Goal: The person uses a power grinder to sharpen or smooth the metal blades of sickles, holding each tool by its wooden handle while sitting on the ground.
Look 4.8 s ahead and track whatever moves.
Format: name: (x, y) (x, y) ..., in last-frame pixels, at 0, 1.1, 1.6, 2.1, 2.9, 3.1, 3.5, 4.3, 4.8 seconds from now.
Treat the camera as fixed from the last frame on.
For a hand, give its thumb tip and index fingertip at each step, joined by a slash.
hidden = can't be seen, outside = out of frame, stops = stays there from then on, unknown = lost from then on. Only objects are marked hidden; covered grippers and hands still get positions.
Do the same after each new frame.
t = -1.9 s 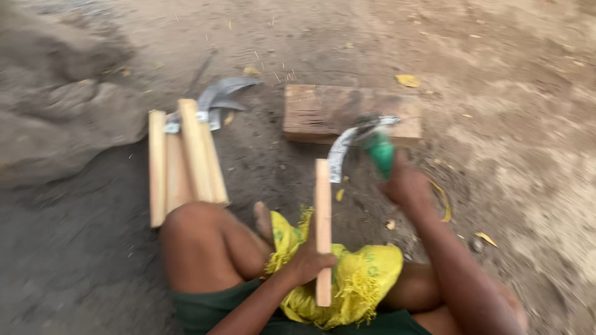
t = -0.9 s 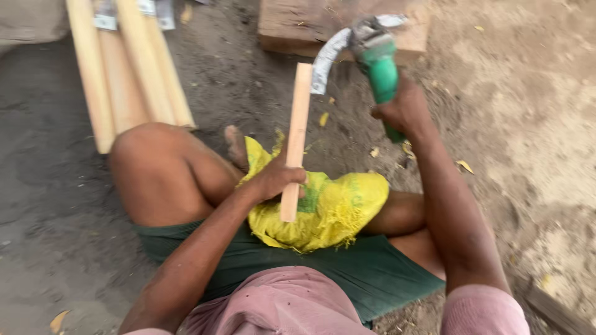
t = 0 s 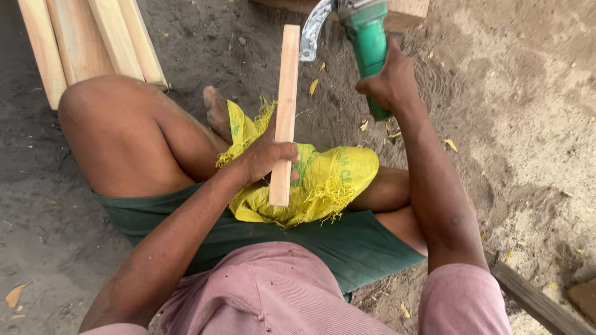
green angle grinder: (369, 42) (353, 43) (370, 38) (374, 46) (352, 54) (350, 51) (350, 45) (353, 41) (445, 37)
sickle with wooden handle: (286, 104) (283, 120) (280, 125) (285, 101) (282, 106) (281, 112) (281, 113) (279, 121) (273, 90)
left hand: (293, 158)/(285, 109) (299, 170)/(287, 129) (295, 174)/(278, 121) (290, 153)/(282, 106) (294, 156)/(289, 121) (296, 158)/(289, 121) (301, 163)/(283, 109) (295, 171)/(274, 117) (271, 143)/(247, 61)
right hand: (358, 93)/(377, 58) (354, 84)/(375, 51) (367, 76)/(389, 38) (371, 85)/(385, 39) (353, 92)/(368, 52) (348, 92)/(365, 49) (348, 81)/(368, 46) (350, 87)/(369, 50) (419, 68)/(433, 53)

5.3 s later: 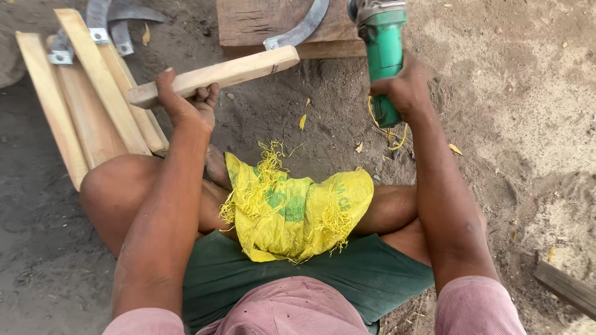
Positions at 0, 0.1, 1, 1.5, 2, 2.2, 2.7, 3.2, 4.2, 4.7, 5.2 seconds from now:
green angle grinder: (384, 48) (366, 54) (334, 64) (342, 73) (336, 55) (337, 62) (343, 75) (325, 74) (322, 75) (347, 26) (354, 32)
sickle with wooden handle: (223, 74) (221, 75) (233, 78) (231, 79) (236, 81) (234, 79) (228, 81) (209, 81) (197, 89) (195, 89) (199, 84)
left hand: (169, 67)/(186, 74) (175, 70)/(190, 78) (207, 70)/(212, 77) (203, 72)/(199, 83) (209, 76)/(206, 85) (209, 73)/(202, 84) (212, 74)/(202, 86) (188, 71)/(190, 82) (192, 75)/(176, 82) (190, 77)/(182, 78) (193, 75)/(182, 81)
right hand: (374, 89)/(388, 62) (359, 94)/(372, 66) (340, 101)/(351, 68) (343, 111)/(356, 79) (338, 95)/(350, 67) (343, 100)/(353, 66) (344, 111)/(357, 79) (329, 112)/(338, 84) (326, 113)/(341, 85) (341, 57)/(363, 27) (346, 60)/(371, 35)

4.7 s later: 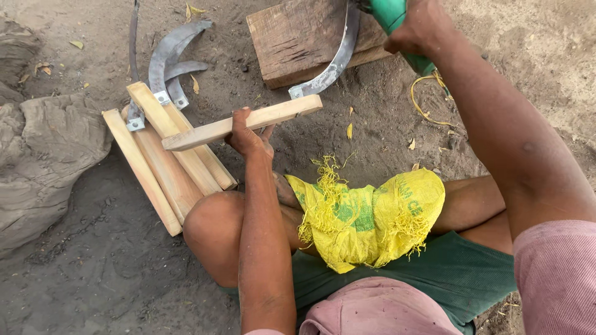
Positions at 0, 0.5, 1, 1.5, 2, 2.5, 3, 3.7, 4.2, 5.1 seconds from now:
green angle grinder: (391, 14) (399, 18) (374, 69) (365, 78) (368, 69) (349, 89) (395, 19) (396, 27) (379, 72) (388, 29)
sickle with wooden handle: (251, 120) (253, 114) (244, 110) (246, 104) (247, 103) (239, 111) (232, 114) (232, 112) (231, 111) (225, 113)
left hand: (246, 111)/(237, 112) (248, 109)/(236, 115) (242, 97)/(233, 113) (244, 93)/(232, 113) (244, 95)/(231, 113) (238, 99)/(226, 110) (235, 104)/(223, 111) (237, 103)/(219, 118) (237, 104)/(219, 114) (230, 103)/(215, 119)
right hand: (390, 48)/(409, 9) (395, 50)/(419, 14) (382, 107)/(393, 61) (379, 115)/(390, 78) (370, 106)/(382, 63) (362, 128)/(368, 88) (391, 54)/(405, 21) (399, 63)/(411, 26) (385, 114)/(395, 76) (402, 67)/(406, 29)

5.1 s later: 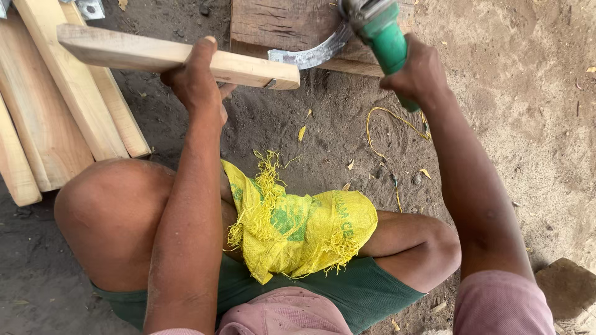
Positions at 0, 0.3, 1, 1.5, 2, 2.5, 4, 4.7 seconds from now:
green angle grinder: (387, 45) (378, 69) (357, 95) (343, 107) (400, 57) (365, 96) (376, 108) (363, 101)
sickle with wooden handle: (194, 60) (198, 65) (206, 70) (211, 61) (209, 52) (212, 54) (342, 179) (348, 193)
left hand: (209, 49)/(171, 61) (208, 44)/(174, 60) (246, 57)/(201, 48) (262, 63)/(239, 47) (258, 61)/(236, 40) (262, 57)/(236, 40) (356, 216)/(361, 218) (368, 227)/(373, 230)
right hand: (387, 85)/(402, 52) (375, 110)/(393, 72) (342, 133)/(357, 107) (337, 150)/(350, 123) (387, 96)/(408, 71) (359, 138)/(373, 109) (387, 146)/(386, 111) (370, 140)/(375, 112)

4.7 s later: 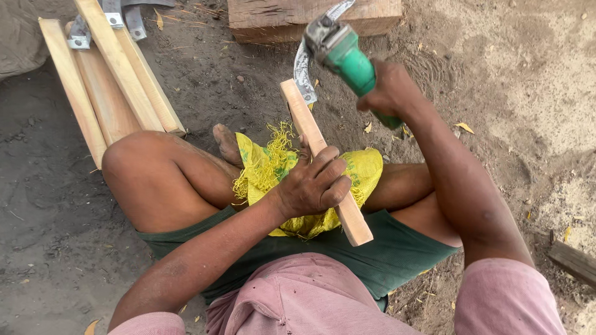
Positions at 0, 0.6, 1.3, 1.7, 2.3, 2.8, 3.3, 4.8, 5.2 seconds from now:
green angle grinder: (353, 69) (402, 52) (350, 68) (381, 31) (381, 45) (408, 34) (381, 75) (501, 45) (499, 29)
sickle with wooden handle: (319, 152) (190, 67) (187, 46) (186, 45) (196, 38) (274, 132) (319, 159) outside outside
left hand: (347, 185)/(343, 184) (196, 56)/(143, 37) (175, 39)/(124, 20) (178, 30)/(125, 11) (187, 32)/(132, 5) (296, 135)/(279, 119) (345, 194)/(343, 193) outside outside
right hand: (364, 107)/(369, 79) (401, 86)/(387, 63) (357, 109)/(362, 77) (377, 73)/(389, 47) (382, 88)/(392, 58) (405, 78)/(412, 48) (388, 113)/(391, 84) (481, 70)/(471, 42) (472, 63)/(467, 33)

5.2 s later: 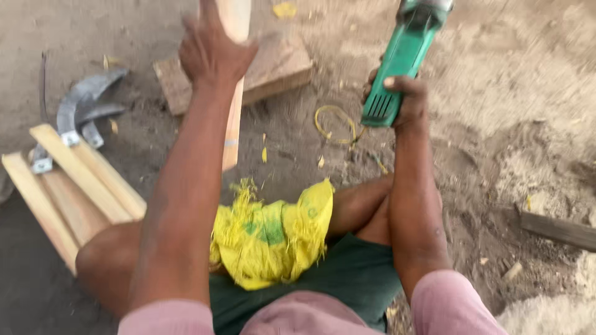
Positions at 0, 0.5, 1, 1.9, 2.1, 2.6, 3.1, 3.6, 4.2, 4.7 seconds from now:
green angle grinder: (404, 54) (413, 60) (403, 65) (314, 92) (297, 97) (267, 102) (238, 127) (246, 154) (251, 157) (248, 160)
sickle with wooden handle: (233, 74) (226, 144) (222, 140) hidden hidden hidden hidden hidden hidden hidden
yellow woven sack: (269, 234) (269, 234) (269, 234) (269, 234) (269, 234) (269, 234) (269, 234) (306, 241) (299, 253) (292, 258)
left hand: (254, 35)/outside (236, 91)/(188, 65) (251, 105)/(216, 54) unknown
right hand: (392, 86)/(383, 62) (392, 97)/(391, 72) (381, 111)/(380, 87) (259, 132)/(261, 104) (269, 127)/(272, 97) (266, 132)/(286, 93) (306, 177)/(317, 179) (304, 290)/(300, 258) (293, 310)/(285, 294) (284, 320)/(298, 303)

